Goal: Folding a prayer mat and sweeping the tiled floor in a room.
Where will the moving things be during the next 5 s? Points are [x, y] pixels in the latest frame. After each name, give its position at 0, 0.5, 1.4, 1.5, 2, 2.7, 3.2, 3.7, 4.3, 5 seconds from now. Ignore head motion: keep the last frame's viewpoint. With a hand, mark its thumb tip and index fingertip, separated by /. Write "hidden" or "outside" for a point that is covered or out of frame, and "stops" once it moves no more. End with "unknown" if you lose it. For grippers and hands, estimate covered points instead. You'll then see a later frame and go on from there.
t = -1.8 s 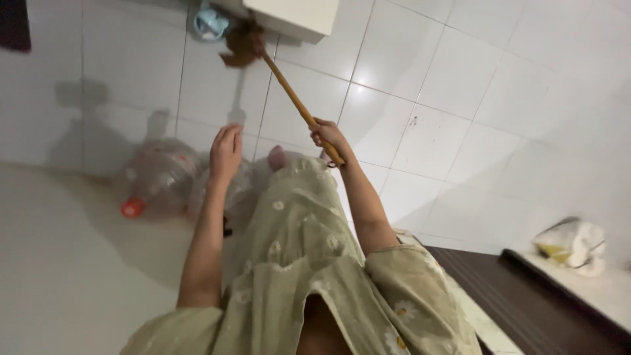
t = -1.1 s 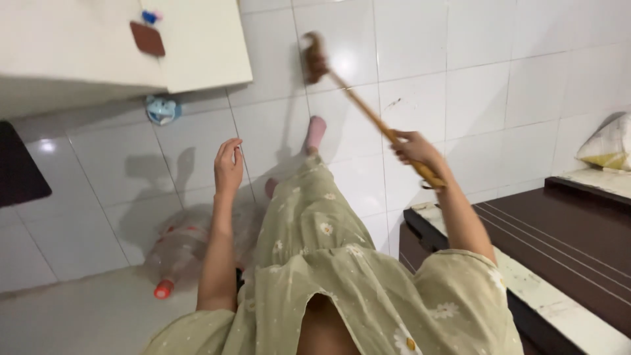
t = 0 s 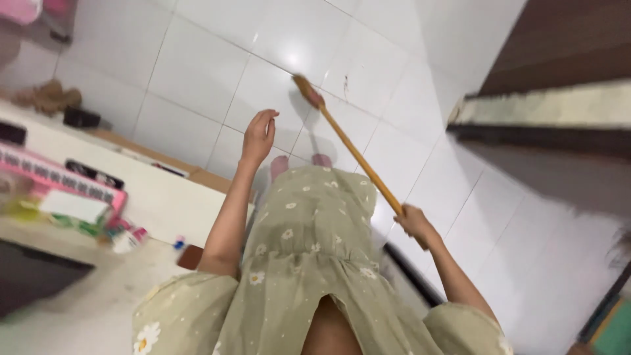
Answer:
wooden-handled broom: [345, 141] [363, 273] [353, 181] [349, 221] [326, 177] [373, 217] [366, 143] [399, 155] [402, 158] [448, 154]
left hand: [271, 120]/[275, 113] [314, 131]/[321, 128] [315, 120]/[322, 118] [317, 119]/[324, 118] [309, 104]/[317, 102] [358, 116]/[364, 116] [381, 100]/[388, 98] [419, 90]/[425, 90] [441, 56]/[446, 58] [456, 35]/[462, 35]
right hand: [393, 215]/[397, 215] [350, 303]/[346, 311] [334, 242]/[332, 241] [331, 267]/[333, 269] [304, 184]/[308, 194] [355, 251]/[357, 253] [338, 154]/[339, 163] [372, 215]/[371, 213] [366, 156]/[368, 164] [434, 189]/[433, 189]

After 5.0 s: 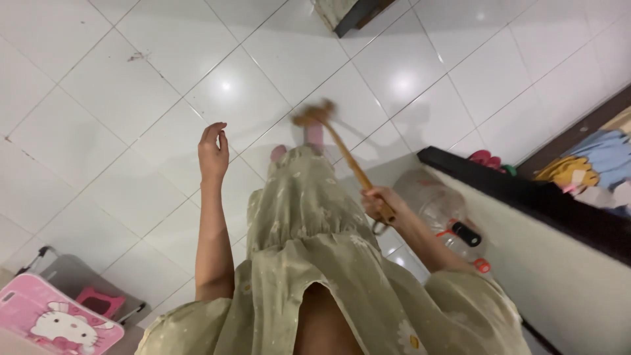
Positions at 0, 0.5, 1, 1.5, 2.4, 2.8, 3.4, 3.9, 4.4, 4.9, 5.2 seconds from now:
wooden-handled broom: [344, 152] [347, 120] [270, 68] [350, 86] outside outside outside outside outside outside outside
left hand: [222, 132]/[225, 123] [245, 110]/[248, 102] [227, 93]/[229, 85] [183, 47]/[186, 38] [149, 31]/[149, 22] outside outside outside outside outside outside
right hand: [366, 190]/[366, 191] [331, 153]/[337, 159] [332, 122]/[340, 125] [329, 96]/[335, 102] [289, 33]/[298, 30] [215, 14]/[220, 13] outside outside outside outside outside

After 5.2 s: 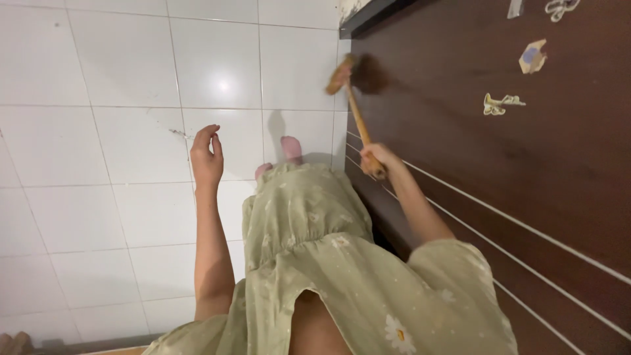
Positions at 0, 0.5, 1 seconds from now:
wooden-handled broom: [356, 111] [257, 52] [263, 98]
left hand: [213, 136]/[215, 126] [188, 92]/[192, 86] [193, 78]/[197, 74]
right hand: [358, 150]/[363, 156] [283, 107]/[282, 105] [264, 109]/[269, 117]

